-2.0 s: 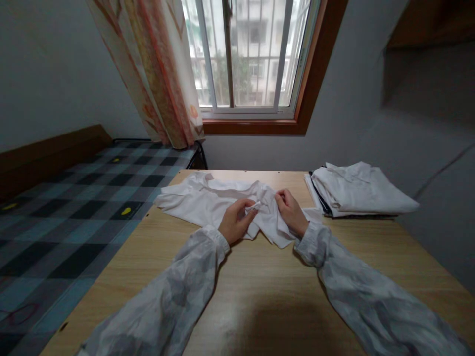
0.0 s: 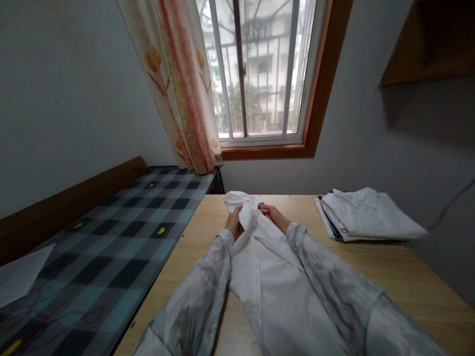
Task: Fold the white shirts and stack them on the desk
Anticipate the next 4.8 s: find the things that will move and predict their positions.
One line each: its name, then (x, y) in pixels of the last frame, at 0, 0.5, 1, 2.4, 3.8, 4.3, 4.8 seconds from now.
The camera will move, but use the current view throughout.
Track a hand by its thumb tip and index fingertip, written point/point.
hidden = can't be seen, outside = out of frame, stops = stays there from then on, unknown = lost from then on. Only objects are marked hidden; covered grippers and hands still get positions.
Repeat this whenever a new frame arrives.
white shirt: hidden (269, 260) (273, 266) (240, 246) (207, 242) (200, 227) (200, 227)
white shirt: (370, 212) (370, 212) (370, 212) (370, 212) (376, 207) (340, 210) (302, 219)

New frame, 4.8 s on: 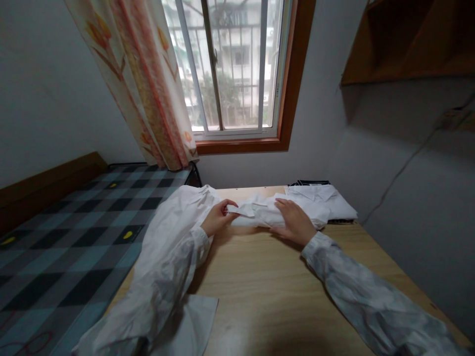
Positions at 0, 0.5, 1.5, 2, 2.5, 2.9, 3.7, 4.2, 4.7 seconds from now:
white shirt: (271, 210) (262, 206) (272, 223) (266, 218) stops
left hand: (242, 214)/(238, 208) (216, 201)/(211, 197) (228, 221)/(224, 214) (224, 220)/(227, 219) (227, 219)/(228, 219) stops
right hand: (271, 228)/(272, 207) (297, 202)/(299, 208) (246, 220)/(245, 212) (227, 217)/(228, 217) (229, 216)/(230, 218) stops

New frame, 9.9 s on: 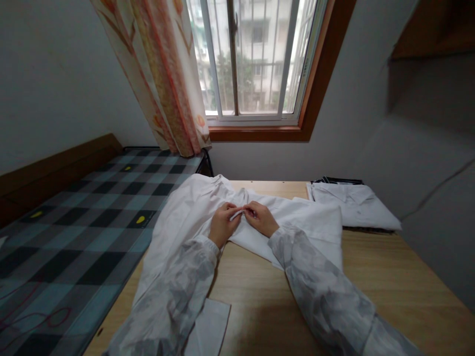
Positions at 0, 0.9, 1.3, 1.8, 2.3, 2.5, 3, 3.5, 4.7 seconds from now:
white shirt: (289, 218) (271, 228) (296, 219) (295, 219) (294, 219) (294, 219) (271, 231) (276, 231) (271, 239)
left hand: (240, 214)/(245, 209) (234, 210)/(238, 210) (235, 212)/(240, 212) (259, 223)/(258, 218) (258, 223)/(259, 223) (256, 224)/(257, 225) (255, 225)/(257, 225) (254, 223)/(254, 224) (264, 226)/(262, 229)
right hand: (245, 212)/(241, 213) (269, 196)/(271, 196) (261, 220)/(261, 221) (261, 215)/(261, 217) (258, 218)/(257, 221) (258, 218)/(259, 221) (273, 204)/(273, 206) (288, 230)/(288, 232) (267, 221)/(267, 223)

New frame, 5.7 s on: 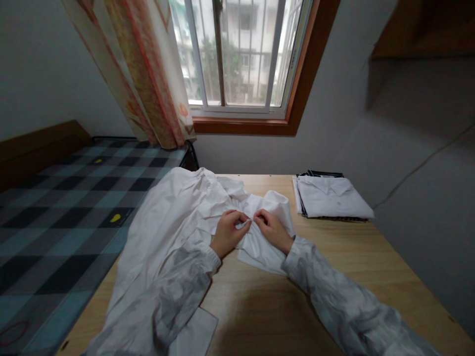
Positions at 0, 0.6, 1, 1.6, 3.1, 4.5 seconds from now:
white shirt: (256, 233) (262, 229) (260, 222) (262, 218) (266, 219) (267, 213)
left hand: (250, 222)/(248, 225) (246, 222)/(242, 224) (234, 211)/(230, 215) (231, 208)/(229, 212) (242, 218)/(242, 217) (269, 223)/(270, 224)
right hand: (254, 218)/(254, 221) (274, 198)/(274, 201) (287, 204)/(283, 193) (297, 193)/(296, 198) (277, 215)/(277, 217) (272, 216)/(273, 218)

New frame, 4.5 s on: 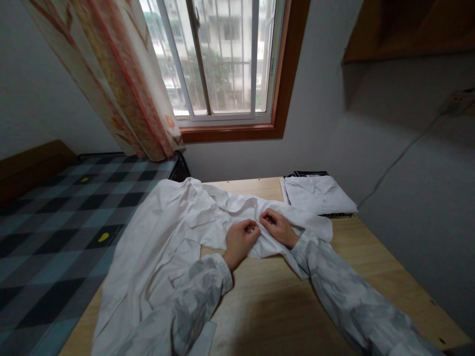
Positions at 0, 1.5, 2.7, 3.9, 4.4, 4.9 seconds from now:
white shirt: (256, 218) (259, 221) (256, 211) (261, 222) (270, 222) (259, 225)
left hand: (258, 228)/(260, 229) (246, 221)/(245, 224) (263, 226)/(261, 227) (251, 223)/(252, 227) (256, 224)/(253, 234) (192, 206)/(182, 208)
right hand: (260, 220)/(261, 223) (275, 224)/(276, 224) (265, 220)/(268, 223) (279, 204)/(280, 207) (300, 191)/(300, 193) (278, 184)/(277, 186)

